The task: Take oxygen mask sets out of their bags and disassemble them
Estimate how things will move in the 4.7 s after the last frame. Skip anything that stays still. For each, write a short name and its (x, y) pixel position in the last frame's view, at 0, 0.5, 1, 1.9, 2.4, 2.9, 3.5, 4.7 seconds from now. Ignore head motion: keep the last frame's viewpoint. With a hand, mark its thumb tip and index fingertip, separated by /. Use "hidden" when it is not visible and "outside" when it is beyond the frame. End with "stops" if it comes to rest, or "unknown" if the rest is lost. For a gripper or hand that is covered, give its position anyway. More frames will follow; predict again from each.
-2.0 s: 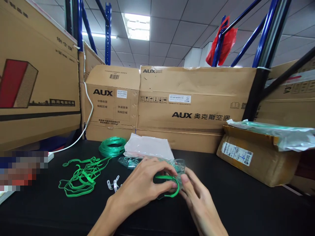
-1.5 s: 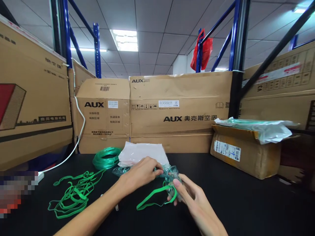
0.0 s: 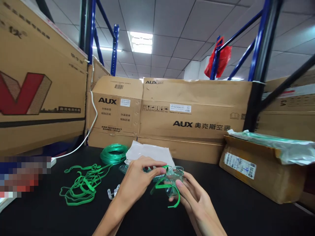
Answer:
clear oxygen mask with green elastic strap: (174, 181) (177, 182) (176, 184) (174, 189) (174, 195) (176, 194) (175, 194) (170, 183)
left hand: (165, 169)/(168, 165) (164, 174)/(167, 171) (163, 176)/(168, 174) (166, 177)/(170, 180) (170, 181)/(175, 184) (168, 184)/(169, 191) (176, 193)/(178, 178) (164, 183)/(168, 179)
right hand: (178, 177)/(172, 168) (181, 179)/(175, 173) (179, 180)/(173, 174) (182, 181)/(173, 176) (177, 182)/(172, 182) (181, 185)/(179, 188) (179, 187)/(175, 187) (200, 189)/(198, 183)

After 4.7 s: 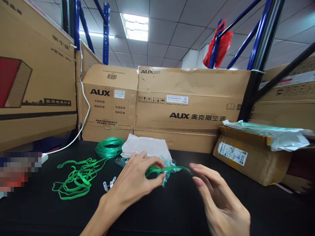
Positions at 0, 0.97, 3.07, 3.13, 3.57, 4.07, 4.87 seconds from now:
clear oxygen mask with green elastic strap: (166, 173) (172, 168) (180, 179) (180, 178) (193, 186) (222, 187) (204, 163)
coil of translucent green oxygen tubing: (110, 145) (110, 145) hidden hidden (129, 112) (161, 197) (157, 201)
left hand: (160, 173)/(164, 169) (169, 173)/(168, 167) unknown
right hand: (195, 177)/(194, 171) (210, 172)/(205, 171) (176, 179)/(174, 170) (177, 179)/(174, 170) (187, 183)/(184, 175) (214, 183)/(214, 174) (203, 160)/(203, 158)

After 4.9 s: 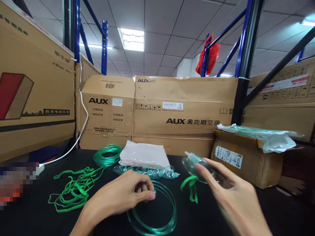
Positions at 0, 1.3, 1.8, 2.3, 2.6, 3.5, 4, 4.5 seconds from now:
clear oxygen mask with green elastic strap: (198, 168) (169, 180) (170, 182) (171, 182) (172, 180) (173, 184) (170, 183) (171, 182)
coil of translucent green oxygen tubing: (153, 207) (146, 207) (147, 206) (145, 207) stops
left hand: (155, 195)/(153, 197) (153, 174)/(155, 175) (152, 174)/(154, 174) (156, 174)/(157, 174) (156, 177)/(158, 175) (152, 175)/(155, 179) (153, 176)/(153, 179) (156, 174)/(157, 175)
right hand: (197, 166)/(198, 163) (166, 175)/(168, 171) (163, 186)/(167, 170) (164, 183)/(173, 175) (165, 181)/(170, 173) (164, 184)/(166, 176) (163, 182)/(162, 174) (165, 178)/(164, 172)

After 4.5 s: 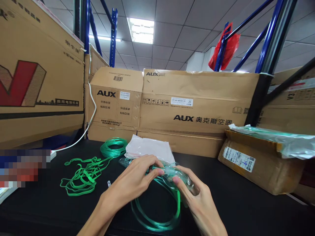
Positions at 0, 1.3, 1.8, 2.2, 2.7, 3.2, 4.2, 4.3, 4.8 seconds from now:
coil of translucent green oxygen tubing: (156, 203) (154, 205) (155, 208) stops
left hand: (163, 169)/(164, 171) (159, 167)/(163, 169) (159, 167)/(162, 172) (163, 168)/(162, 174) (159, 171)/(151, 187) (162, 169)/(159, 183) (161, 170)/(164, 173) stops
right hand: (173, 174)/(171, 168) (173, 177)/(172, 169) (171, 178)/(172, 169) (171, 179)/(172, 169) (168, 183)/(168, 171) (172, 181)/(171, 171) (169, 176)/(169, 171) (169, 176)/(169, 171) (176, 178)/(175, 172)

